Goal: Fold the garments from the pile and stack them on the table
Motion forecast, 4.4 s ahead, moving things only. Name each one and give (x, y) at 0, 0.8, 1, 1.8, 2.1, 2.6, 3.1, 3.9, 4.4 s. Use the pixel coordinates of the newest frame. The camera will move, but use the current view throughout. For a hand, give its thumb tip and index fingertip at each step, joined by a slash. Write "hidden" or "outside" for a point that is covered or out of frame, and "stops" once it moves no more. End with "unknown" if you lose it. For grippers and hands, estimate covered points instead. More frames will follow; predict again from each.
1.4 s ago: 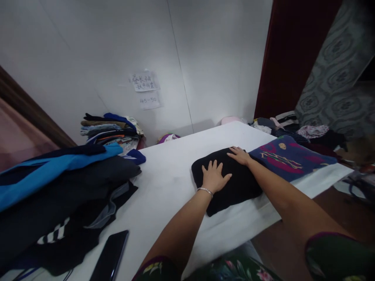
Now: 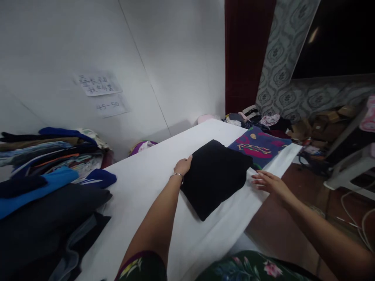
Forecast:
black garment: (214, 176) (217, 176) (216, 176) (212, 176) (210, 176) (209, 175) (203, 160) (222, 120) (227, 132)
left hand: (193, 156)/(190, 164) (203, 153)/(199, 160) (199, 150)/(197, 157) (181, 171)/(176, 172) (185, 179)/(188, 180) (185, 178)/(188, 179) (169, 176)/(178, 175) (187, 190)/(181, 186) (187, 190)/(182, 187)
right hand: (259, 170)/(258, 169) (242, 166)/(246, 170) (248, 168)/(249, 169) (242, 164)/(237, 167) (236, 165)/(234, 167) (231, 164)/(228, 165) (224, 150)/(224, 149) (238, 117)/(239, 116) (240, 125)/(241, 124)

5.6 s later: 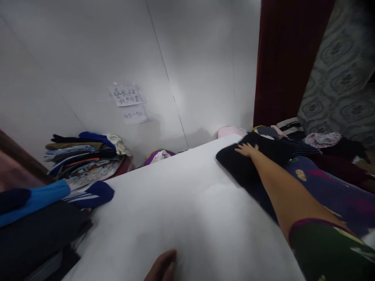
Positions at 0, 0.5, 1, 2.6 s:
right hand: (231, 143)/(231, 136) (245, 141)/(246, 141) (262, 150)/(262, 148) outside

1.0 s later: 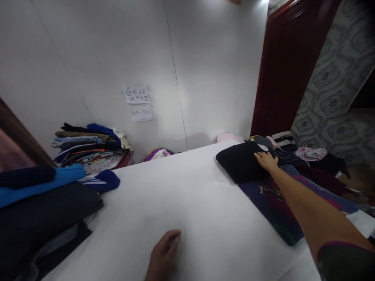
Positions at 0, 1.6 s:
right hand: (256, 154)/(255, 154) outside

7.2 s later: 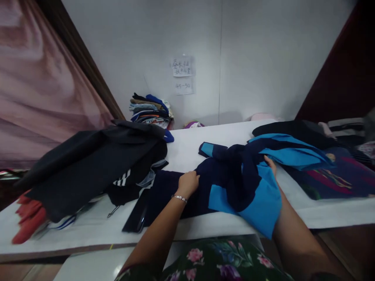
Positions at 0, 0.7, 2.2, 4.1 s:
navy and light blue jacket: (231, 180) (232, 185) (216, 185) (220, 138)
left hand: (198, 175)/(195, 177) (220, 157)/(224, 154) (196, 158)/(191, 159) (149, 49)/(146, 40)

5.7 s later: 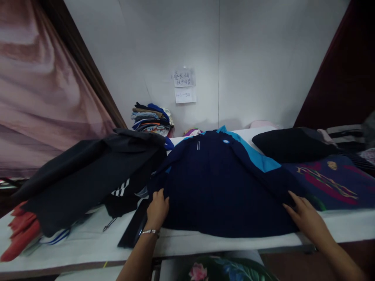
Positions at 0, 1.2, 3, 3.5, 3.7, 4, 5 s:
navy and light blue jacket: (220, 183) (222, 191) (224, 194) (216, 188) (209, 189) (205, 188) (205, 185)
left hand: (165, 196)/(162, 190) (189, 199)/(188, 190) (221, 120)/(225, 122) unknown
right hand: (288, 206)/(285, 197) (289, 183)/(291, 176) (287, 206)/(285, 199) (243, 205)/(237, 200) (226, 213)/(219, 205) (229, 198)/(222, 191) (235, 157)/(227, 165)

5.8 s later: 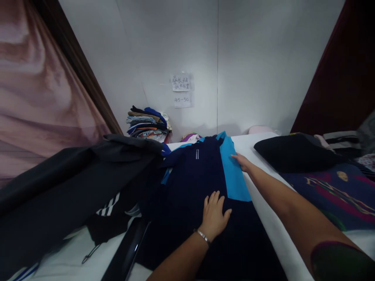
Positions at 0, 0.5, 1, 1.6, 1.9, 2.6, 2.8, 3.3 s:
navy and light blue jacket: (202, 199) (199, 190) (199, 190) (199, 193) (200, 194) (203, 202) stops
right hand: (230, 155)/(228, 153) (221, 146)/(221, 145) unknown

